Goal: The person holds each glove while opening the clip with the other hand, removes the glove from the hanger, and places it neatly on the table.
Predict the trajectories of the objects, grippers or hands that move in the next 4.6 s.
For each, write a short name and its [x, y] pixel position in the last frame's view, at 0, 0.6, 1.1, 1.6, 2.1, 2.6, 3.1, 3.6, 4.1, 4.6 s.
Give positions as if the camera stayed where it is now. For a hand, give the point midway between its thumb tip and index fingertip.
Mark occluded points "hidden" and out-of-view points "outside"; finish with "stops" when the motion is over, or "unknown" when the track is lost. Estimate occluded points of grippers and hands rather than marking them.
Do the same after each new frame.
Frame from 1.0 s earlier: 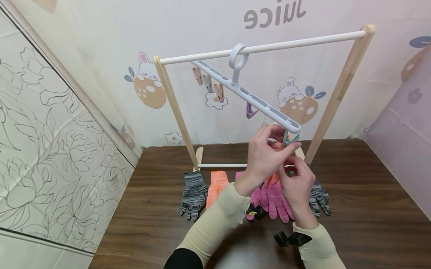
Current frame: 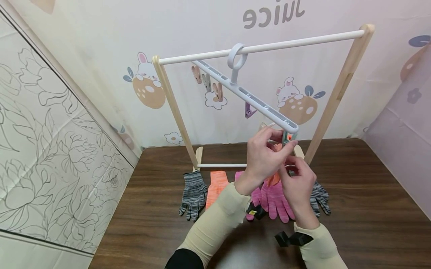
orange knit glove: [275, 176] [275, 174] [278, 171] [281, 170] [288, 166] [297, 164] [309, 167] [316, 168] [324, 172] [330, 177]
right hand: [289, 160] [288, 160] [291, 161] [296, 159] [305, 158] [315, 158] [330, 159] [338, 159] [345, 162] [350, 165]

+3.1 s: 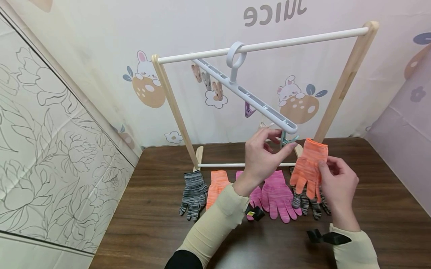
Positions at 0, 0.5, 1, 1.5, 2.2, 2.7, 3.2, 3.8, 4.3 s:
orange knit glove: [310, 167] [317, 168] [325, 172] [332, 177] [341, 183] [349, 186] [345, 186] [341, 186] [339, 188]
right hand: [331, 159] [340, 159] [347, 162] [352, 165] [355, 168] [363, 169] unknown

